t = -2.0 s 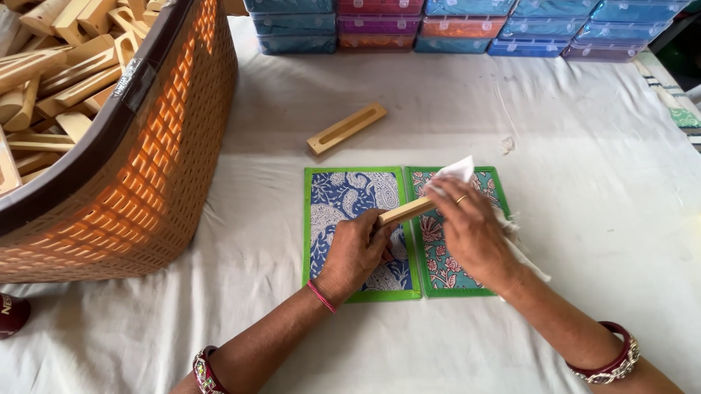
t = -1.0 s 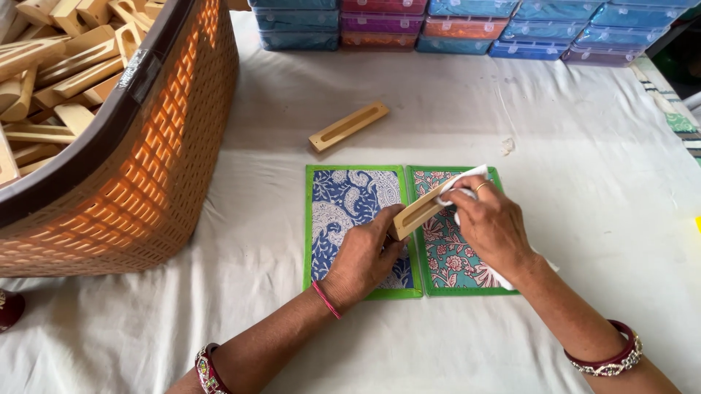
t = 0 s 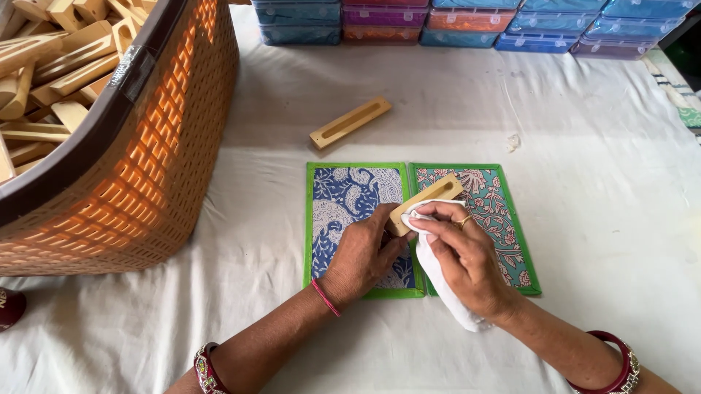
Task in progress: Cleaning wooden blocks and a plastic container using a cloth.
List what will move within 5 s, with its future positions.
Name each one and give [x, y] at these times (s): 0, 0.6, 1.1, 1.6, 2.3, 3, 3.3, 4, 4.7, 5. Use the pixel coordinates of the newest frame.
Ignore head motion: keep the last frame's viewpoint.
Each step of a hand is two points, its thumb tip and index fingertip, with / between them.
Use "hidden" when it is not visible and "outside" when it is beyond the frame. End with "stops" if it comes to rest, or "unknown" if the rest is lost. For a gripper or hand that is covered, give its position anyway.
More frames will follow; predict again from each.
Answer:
slotted wooden block: [426, 202] [437, 194] [416, 203] [424, 197] [406, 211] [409, 206] [413, 206] [428, 191] [409, 200] [400, 202]
white cloth: [436, 257] [425, 212] [477, 238] [480, 237] [460, 234] [461, 254] [466, 237] [418, 213] [401, 235] [515, 236]
left hand: [408, 239]/[399, 213] [394, 239]/[390, 217] [401, 233]/[388, 211] [389, 210]/[382, 228] [400, 236]/[389, 207] [385, 210]/[394, 210] [394, 233]/[394, 205] [393, 243]/[388, 191] [371, 205]/[388, 206] [379, 223]/[383, 203]
right hand: [432, 236]/[415, 222] [416, 251]/[390, 232] [464, 203]/[444, 181] [479, 192]/[464, 165] [441, 214]/[423, 183] [435, 228]/[415, 211] [466, 205]/[447, 174] [420, 247]/[393, 223] [409, 268]/[381, 257] [518, 211]/[497, 203]

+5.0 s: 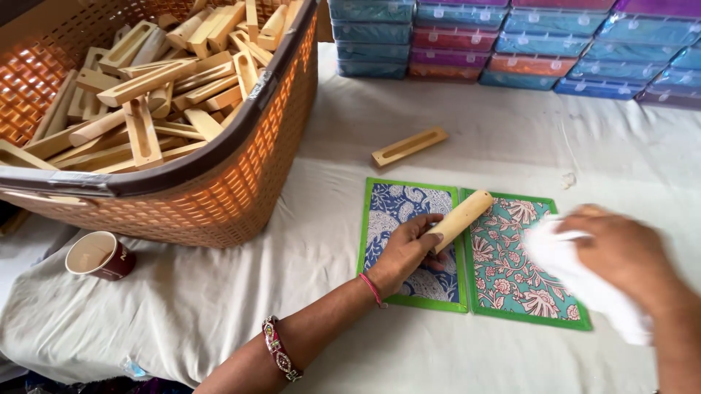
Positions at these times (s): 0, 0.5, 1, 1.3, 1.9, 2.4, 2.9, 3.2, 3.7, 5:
slotted wooden block: [460, 220] [479, 248] [515, 215] [540, 200] [498, 219] [477, 222] [483, 221] [496, 222] [495, 223] [471, 203]
slotted wooden block: [409, 147] [409, 147] [414, 139] [440, 167] [462, 232] hidden hidden hidden hidden hidden
white cloth: [575, 268] [678, 274] stops
left hand: [438, 236]/[442, 220] [445, 245]/[461, 221] [408, 163]/[389, 137] [419, 182]/[415, 163] [433, 244]/[435, 192] [430, 234]/[439, 193] [439, 235]/[442, 204] [440, 234]/[443, 206] [440, 236]/[443, 208] [384, 194]/[384, 166]
right hand: [580, 246]/[557, 235] [490, 267]/[481, 218] [505, 239]/[509, 208] [523, 225]/[533, 199] [493, 247]/[498, 215] [483, 248]/[484, 219] [485, 244]/[485, 216] [562, 217]/[552, 202] [523, 263]/[512, 221] [486, 227]/[482, 197]

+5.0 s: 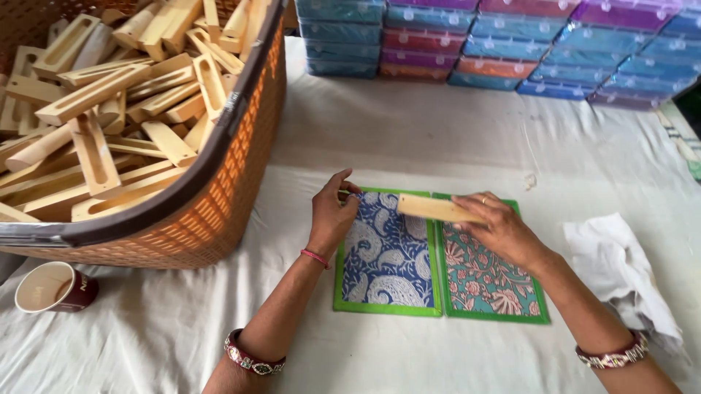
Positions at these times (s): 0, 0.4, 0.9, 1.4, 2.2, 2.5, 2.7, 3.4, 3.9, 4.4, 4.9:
slotted wooden block: [440, 209] [384, 160] [400, 163] stops
clear plastic container with hinged lid: hidden hidden hidden hidden outside outside outside outside outside outside [531, 261]
left hand: [354, 199]/[353, 170] [346, 198]/[340, 173] [352, 197]/[349, 177] [344, 201]/[342, 186] [414, 222]/[415, 210] [355, 217]/[356, 204] [357, 218]/[358, 205] [355, 219]/[355, 207] [367, 221]/[367, 208] [415, 219]/[414, 204] [459, 237]/[446, 209]
right hand: [454, 228]/[449, 198] [394, 175]/[393, 152] [424, 185]/[426, 148] [560, 297]/[561, 268] outside outside outside outside outside outside [582, 236]/[561, 235]

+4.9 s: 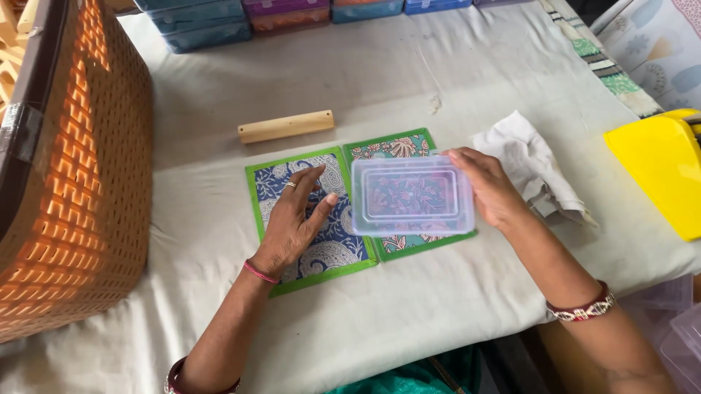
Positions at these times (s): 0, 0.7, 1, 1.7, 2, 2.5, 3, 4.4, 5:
white cloth: [531, 162] [531, 162] [531, 162] [504, 158] [455, 132] [383, 140] [386, 171] [368, 132] [388, 149]
clear plastic container with hinged lid: [412, 196] [417, 148] [393, 170] [384, 173] [379, 174] [357, 187] [360, 170] [362, 178] [364, 190]
left hand: [334, 195]/[324, 168] [323, 187]/[318, 162] [319, 182]/[317, 161] [366, 241]/[325, 148] [363, 233]/[316, 147] [362, 233]/[309, 146] [358, 232]/[304, 145] stops
right hand: [455, 155]/[441, 160] [453, 175]/[476, 113] [431, 206]/[435, 180] [509, 173]/[514, 137] [473, 142]/[469, 107] [365, 172]/[353, 148] [404, 207]/[393, 189] [376, 152]/[372, 132] [365, 195]/[361, 173]

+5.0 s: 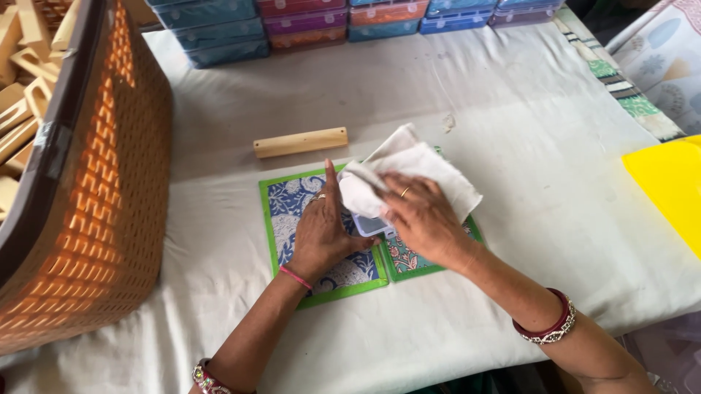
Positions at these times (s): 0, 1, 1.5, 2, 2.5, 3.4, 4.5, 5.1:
white cloth: [411, 170] [436, 145] [440, 136] [442, 132] [461, 128] [366, 202] [409, 177] [419, 203]
clear plastic container with hinged lid: [383, 208] [398, 198] [401, 198] [401, 199] [392, 198] [387, 212] [391, 231] [389, 229]
left hand: [377, 247]/[321, 161] [391, 254]/[353, 180] [388, 249]/[352, 183] [394, 243]/[348, 187] [331, 188]/[341, 191] [300, 193]/[352, 172] [306, 189]/[360, 174] [313, 192]/[361, 173]
right hand: [383, 211]/[379, 189] [438, 156]/[428, 160] [446, 151]/[436, 157] [449, 151]/[440, 157] [474, 140]/[467, 138] [356, 229]/[339, 213] [431, 179]/[416, 167] [425, 186]/[418, 166]

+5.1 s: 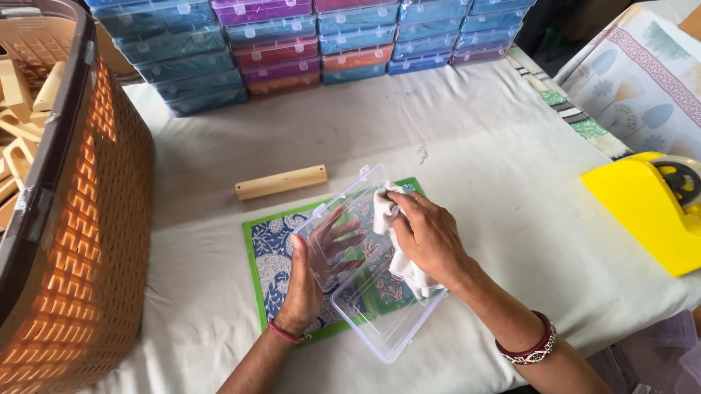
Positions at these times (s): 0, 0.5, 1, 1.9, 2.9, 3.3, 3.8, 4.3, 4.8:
white cloth: [396, 235] [339, 271] [384, 236] [390, 245] [359, 235] [354, 258] [353, 306] [402, 270] [386, 297]
clear plastic container with hinged lid: [370, 263] [370, 251] [360, 259] [351, 255] [361, 210] [372, 213] [382, 209] [386, 220] [390, 222]
left hand: [293, 234]/[340, 209] [287, 231]/[334, 205] [286, 232]/[337, 207] [280, 229]/[330, 205] [310, 223]/[327, 217] [326, 231]/[335, 222] [360, 254]/[346, 215] [362, 259]/[353, 215] [363, 265]/[355, 214]
right hand: [401, 217]/[394, 198] [337, 297]/[320, 267] [394, 218]/[380, 199] [391, 231]/[374, 215] [354, 279]/[331, 256] [365, 253]/[354, 246] [352, 286]/[337, 267] [385, 231]/[384, 203] [363, 280]/[364, 255]

